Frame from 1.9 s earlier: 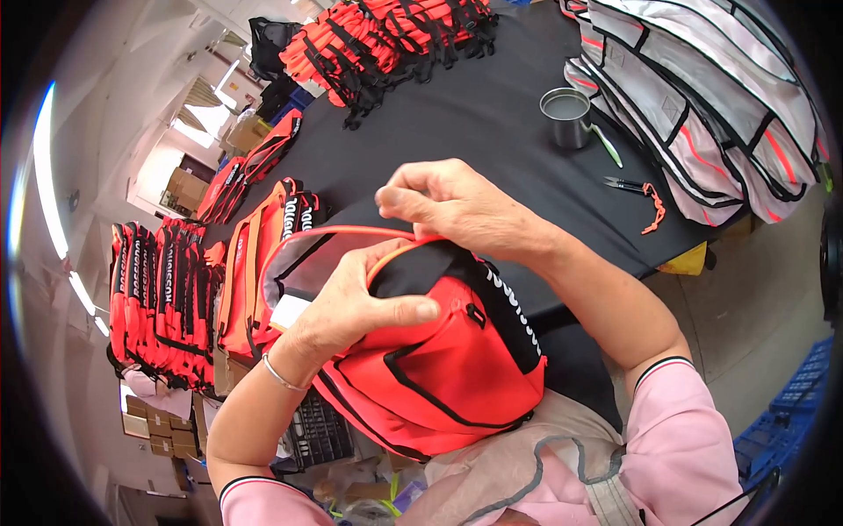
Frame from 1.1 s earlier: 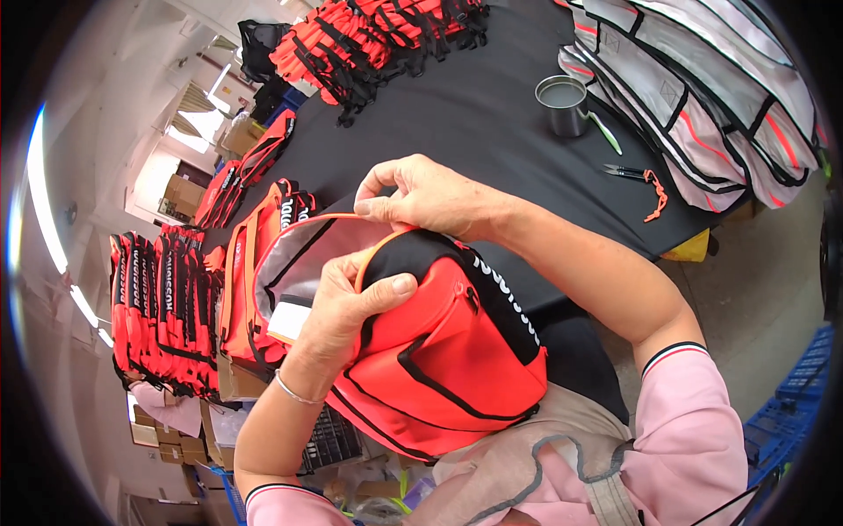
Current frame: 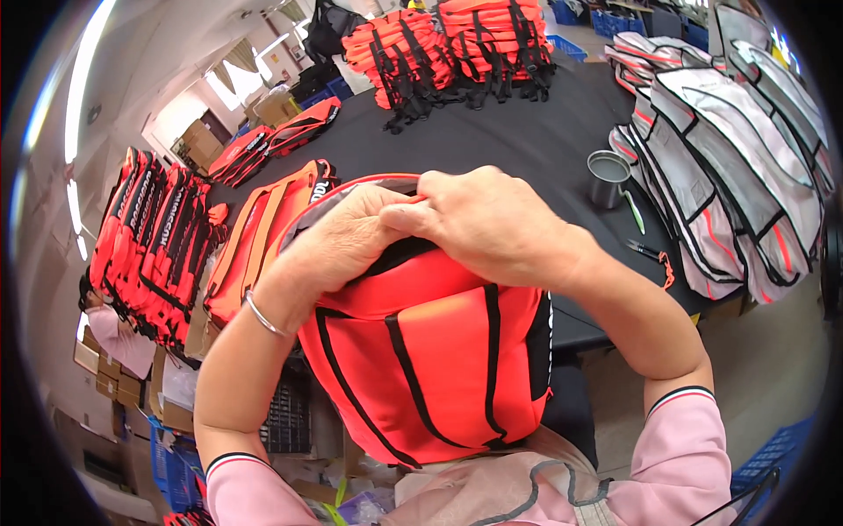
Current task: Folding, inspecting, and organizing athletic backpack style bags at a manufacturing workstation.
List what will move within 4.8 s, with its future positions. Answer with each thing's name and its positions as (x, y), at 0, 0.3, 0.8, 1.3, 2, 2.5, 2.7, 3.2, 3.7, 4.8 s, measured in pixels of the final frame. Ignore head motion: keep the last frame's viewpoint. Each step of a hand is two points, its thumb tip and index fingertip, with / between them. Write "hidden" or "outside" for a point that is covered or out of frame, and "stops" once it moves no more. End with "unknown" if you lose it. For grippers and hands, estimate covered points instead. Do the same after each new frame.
red and black HERO backpack: (428, 335) (421, 329) (406, 339) (396, 334) (381, 355) (383, 373) (384, 362) (381, 371) (349, 373) (360, 362)
left hand: (431, 217)/(444, 239) (370, 252)/(374, 238) (371, 209)/(389, 234) (323, 243)/(352, 226) (266, 304)/(331, 267) (318, 378)/(346, 268) (286, 277)/(326, 262) (271, 264)/(323, 253) (274, 251)/(304, 245) (282, 237)/(315, 260)
right hand: (418, 219)/(415, 211) (445, 211)/(471, 219) (383, 194)/(410, 197) (364, 223)/(403, 202) (337, 194)/(388, 200) (288, 239)/(317, 218) (295, 213)/(337, 206) (297, 230)/(343, 233) (356, 310)/(318, 277) (380, 272)/(378, 275)

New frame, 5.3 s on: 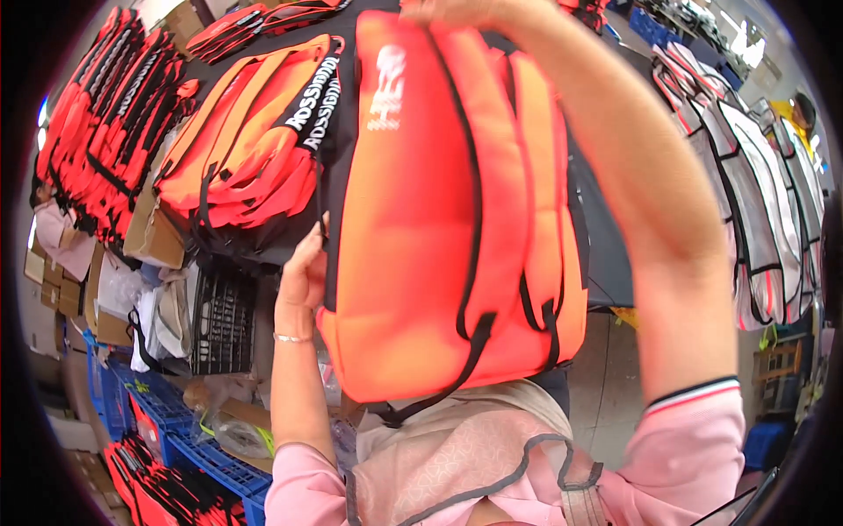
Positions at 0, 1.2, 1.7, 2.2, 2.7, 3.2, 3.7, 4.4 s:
red and black HERO backpack: (448, 217) (483, 268) (474, 271) (459, 270) (464, 273) (472, 263) (470, 258) (469, 257)
thread snips with orange cord: hidden (658, 234) (658, 234) (658, 234) (641, 252) (583, 180) (582, 179) (556, 167)
left hand: (305, 240)/(331, 230) (431, 188)/(446, 160) (452, 139)/(452, 125) (412, 143)/(414, 122) (519, 209)/(507, 167) (530, 175)/(530, 162) (525, 169)/(526, 166) (525, 168)/(527, 165)
right hand: (417, 13)/(429, 4) (518, 198)/(516, 183) (481, 135)/(478, 130) (612, 199)/(612, 193) (641, 259)/(644, 248) (582, 186)/(580, 180) (577, 183)/(577, 177) (559, 177)/(562, 177)

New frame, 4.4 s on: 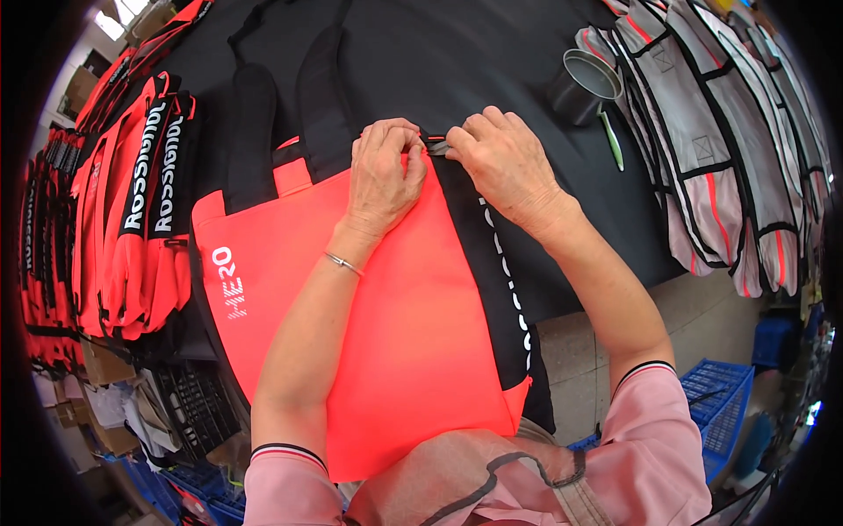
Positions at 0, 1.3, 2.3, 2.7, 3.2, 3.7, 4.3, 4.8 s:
red and black HERO backpack: (369, 300) (368, 312) (368, 311) (371, 321) (369, 319) (380, 315) (378, 309) (382, 308)
thread snips with orange cord: (448, 147) (456, 163) (440, 159) (377, 158) (370, 191) (398, 106) (418, 141) (401, 157)
left hand: (413, 149)/(414, 145) (400, 250)/(384, 217) (374, 195)/(369, 200) (358, 197)/(360, 206) (360, 196)/(361, 203) (537, 348)/(518, 337) (351, 176)/(349, 167) (362, 172)/(360, 168)
right hand: (463, 150)/(468, 150) (431, 162)/(447, 156) (423, 180)/(448, 155) (388, 170)/(391, 134) (390, 186)/(396, 170) (393, 112)/(405, 99) (402, 133)/(407, 135) (393, 145)/(400, 141)

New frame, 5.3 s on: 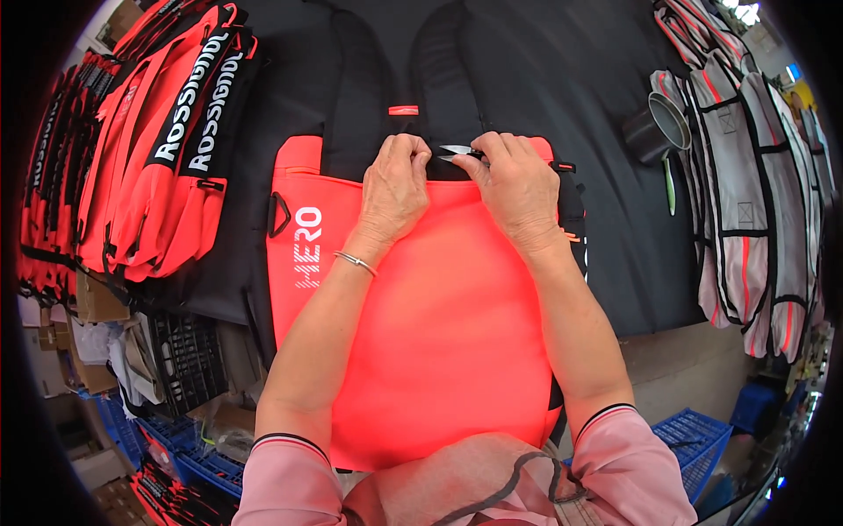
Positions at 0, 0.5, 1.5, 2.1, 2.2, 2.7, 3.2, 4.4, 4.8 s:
thread snips with orange cord: (464, 151) (449, 158) (532, 184) (591, 264) (551, 186) (498, 188) (499, 186) (455, 176) (514, 91)
left hand: (421, 153)/(419, 152) (423, 152)/(421, 151) (463, 408)/(463, 399) (440, 231)/(432, 218) (444, 235)/(435, 227) (438, 189)/(433, 181) (434, 179)/(428, 174) (429, 179)/(422, 178) (526, 389)/(513, 381)
right hand: (460, 159)/(485, 152) (451, 159)/(470, 158) (499, 181)/(513, 186) (552, 291)/(543, 269) (514, 201)/(510, 183) (492, 182)/(493, 176) (493, 180)/(496, 174) (463, 176)/(467, 164) (485, 109)/(508, 94)

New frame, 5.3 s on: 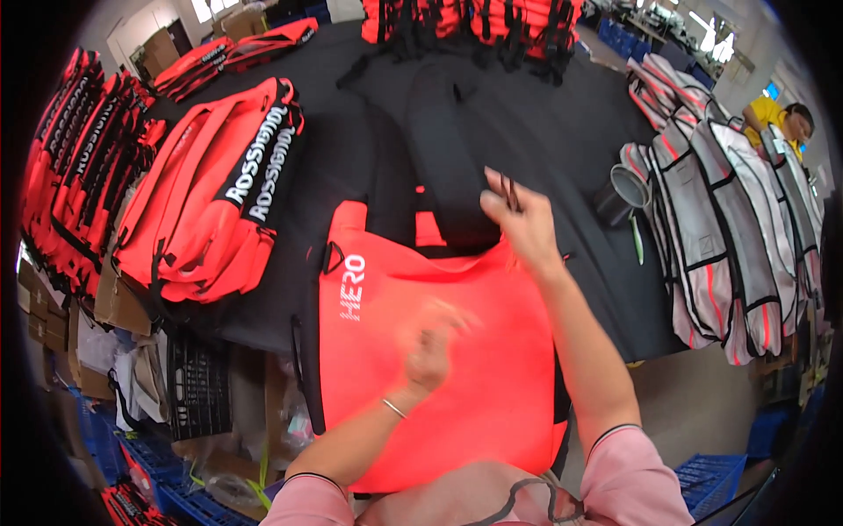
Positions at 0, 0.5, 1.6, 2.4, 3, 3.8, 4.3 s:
red and black HERO backpack: (437, 345) (452, 362) (480, 352) (476, 346) (471, 349) (446, 356) (446, 358)
thread snips with orange cord: (510, 195) (584, 275) (594, 383) (594, 380) (581, 390) (561, 454) (560, 414)
left hand: (457, 313)/(460, 318) (492, 217)/(490, 187) (560, 381)/(569, 367) (552, 387)/(563, 372) (549, 395)/(562, 379) (506, 436)/(488, 427) (522, 436)/(529, 427)
right hand: (488, 195)/(490, 171) (546, 262)/(544, 243) (594, 387)/(595, 381) (590, 386)/(590, 383) (583, 389)/(584, 390) (546, 462)/(553, 453) (544, 422)/(542, 423)

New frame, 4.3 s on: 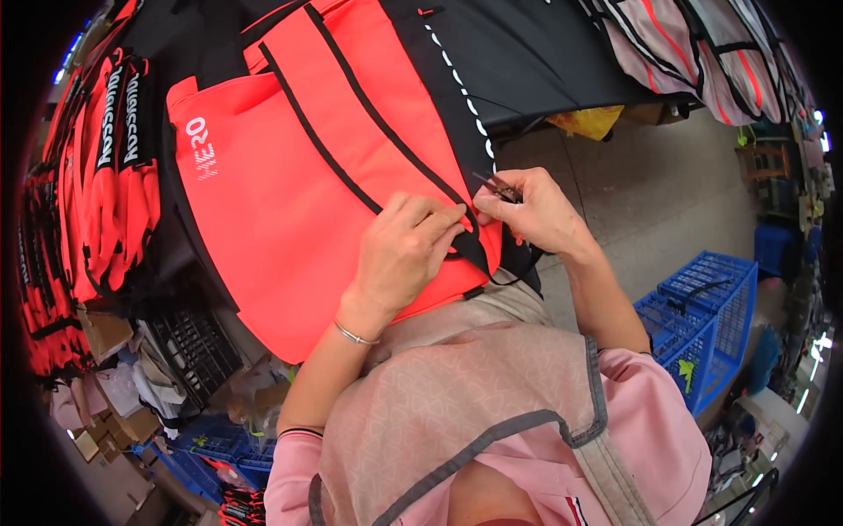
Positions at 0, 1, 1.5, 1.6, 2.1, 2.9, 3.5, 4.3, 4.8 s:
red and black HERO backpack: (336, 171) (337, 170) (333, 176) (333, 177) (333, 178) (330, 161) (316, 169) (322, 165) (319, 161)
thread snips with orange cord: (498, 188) (501, 188) (473, 205) (459, 212) (453, 219) (293, 36) (337, 74) (323, 81) (325, 80)
left hand: (454, 228)/(457, 213) (451, 214)/(446, 210) (421, 228)/(419, 231) (423, 229)/(421, 232) (421, 227)/(420, 232) (428, 225)/(433, 208) (255, 120)/(241, 139) (256, 105)/(254, 105) (247, 108)/(239, 102)
right hand: (479, 203)/(482, 207) (476, 197)/(476, 206) (470, 217)/(479, 194) (465, 222)/(472, 204) (466, 220)/(472, 206) (285, 30)/(289, 26) (318, 77)/(315, 73) (306, 74)/(308, 71) (307, 73)/(306, 70)

